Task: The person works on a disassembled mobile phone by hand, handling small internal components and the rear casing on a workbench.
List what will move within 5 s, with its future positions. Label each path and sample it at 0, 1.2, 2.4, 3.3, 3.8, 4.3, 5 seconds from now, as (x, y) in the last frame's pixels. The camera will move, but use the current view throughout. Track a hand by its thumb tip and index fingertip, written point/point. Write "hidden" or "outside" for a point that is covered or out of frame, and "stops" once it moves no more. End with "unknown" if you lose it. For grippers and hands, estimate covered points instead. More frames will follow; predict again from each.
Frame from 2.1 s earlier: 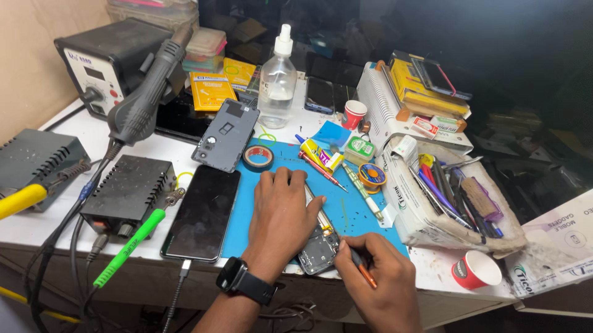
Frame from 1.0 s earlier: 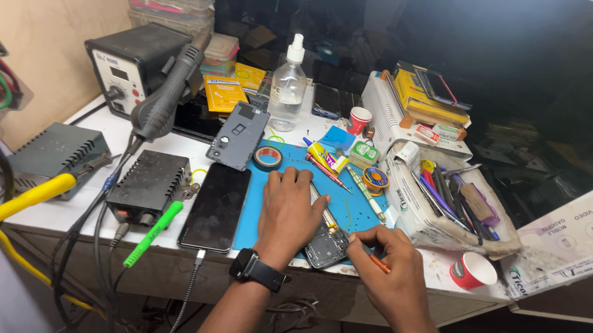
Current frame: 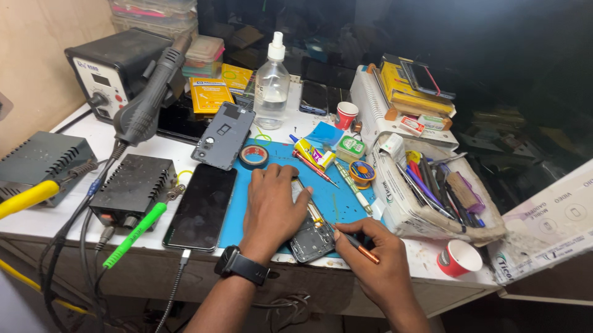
orange and black precision tool: (357, 245) (360, 240) (348, 213) (342, 213) (337, 203) (343, 205) (339, 203)
left hand: (308, 192)/(296, 174) (305, 190)/(282, 169) (325, 222)/(301, 167) stops
right hand: (338, 238)/(338, 233) (342, 231)/(344, 217) (332, 205)/(335, 205) (328, 205)/(332, 203) (322, 195)/(327, 194) (328, 197)/(331, 197) (324, 194)/(329, 195)

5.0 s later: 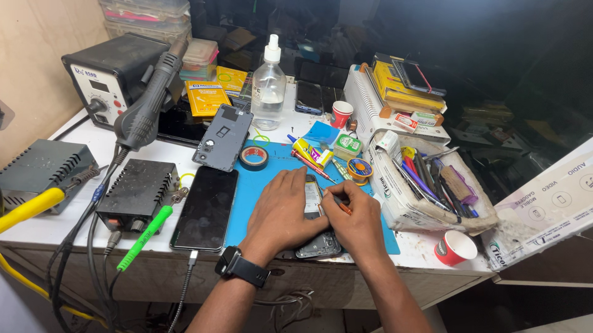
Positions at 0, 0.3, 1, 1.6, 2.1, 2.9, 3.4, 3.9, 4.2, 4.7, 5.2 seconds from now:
opened phone with exposed battery: (313, 215) (313, 215) (313, 216) (312, 215) (312, 215) (312, 215) (313, 213) (313, 215) (314, 214) (309, 216) (297, 216)
orange and black precision tool: (340, 203) (344, 205) (340, 201) (334, 196) (339, 201) (339, 201) (341, 194) (322, 175) (353, 179) (405, 187) (397, 190)
left hand: (327, 218)/(300, 167) (328, 220)/(299, 167) (327, 220)/(300, 167) (322, 220)/(299, 165) (324, 220)/(298, 166) (325, 219)/(297, 165) (325, 219)/(299, 167) (331, 220)/(299, 165) (330, 220)/(298, 164) (324, 222)/(295, 162) (311, 230)/(296, 163)
right hand: (325, 194)/(330, 195) (330, 198)/(334, 199) (325, 193)/(329, 194) (321, 189)/(327, 188) (325, 193)/(329, 192) (325, 192)/(329, 194) (326, 184)/(329, 182) (320, 183)/(321, 174) (340, 179)/(345, 172) (381, 191)/(370, 186) (376, 194)/(367, 191)

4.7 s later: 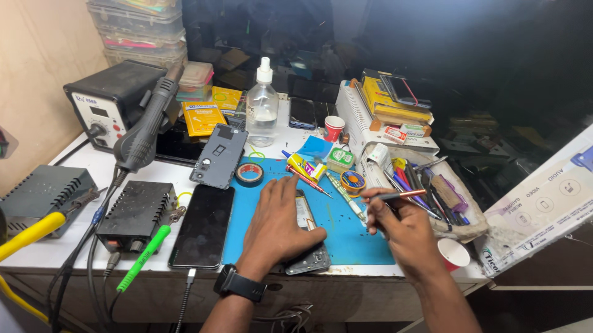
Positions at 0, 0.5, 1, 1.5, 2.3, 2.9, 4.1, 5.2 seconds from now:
opened phone with exposed battery: (305, 228) (293, 228) (289, 225) (290, 221) (299, 213) (301, 210) (296, 216) (287, 212)
orange and black precision tool: (396, 195) (388, 199) (344, 215) (387, 201) (341, 218) (337, 218) (338, 215) (342, 217)
left hand: (320, 233)/(289, 175) (308, 241)/(291, 176) (306, 232)/(266, 198) (305, 232)/(270, 203) (302, 228)/(279, 183) (300, 222)/(279, 179) (305, 229)/(276, 186) (301, 232)/(279, 190)
right hand: (373, 200)/(362, 195) (368, 203)/(359, 200) (329, 210)/(329, 205) (368, 198)/(365, 197) (327, 213)/(328, 211) stops

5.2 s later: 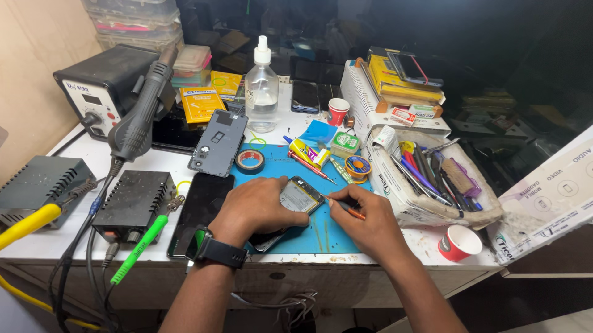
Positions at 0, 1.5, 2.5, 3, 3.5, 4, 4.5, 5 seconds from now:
orange and black precision tool: (347, 208) (350, 208) (362, 208) (365, 204) stops
left hand: (304, 224)/(281, 181) (298, 224)/(288, 173) (305, 227)/(293, 181) (316, 220)/(298, 185) stops
right hand: (331, 205)/(332, 200) (335, 203)/(338, 204) (344, 204)/(347, 204) (346, 200)/(347, 199) stops

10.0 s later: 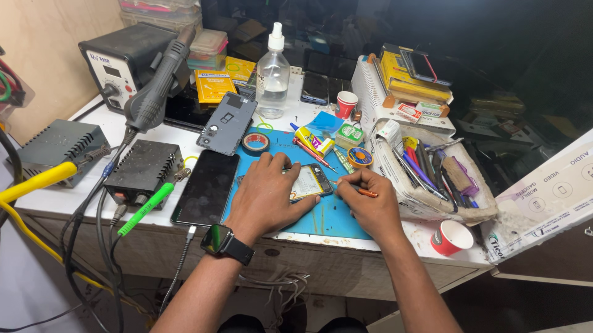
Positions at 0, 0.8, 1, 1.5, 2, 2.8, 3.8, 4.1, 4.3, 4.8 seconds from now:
orange and black precision tool: (358, 190) (356, 189) (354, 188) (355, 188) (355, 188) (344, 178) (338, 175) (357, 173) (361, 192) (351, 202)
right hand: (341, 184)/(341, 186) (337, 183)/(338, 184) (335, 180)/(335, 181) (336, 181)/(338, 183) (337, 181)/(338, 183) (329, 176)/(333, 169) (328, 174)/(332, 171) (341, 169)/(346, 169) (347, 183)/(348, 178) (337, 191)/(342, 191)

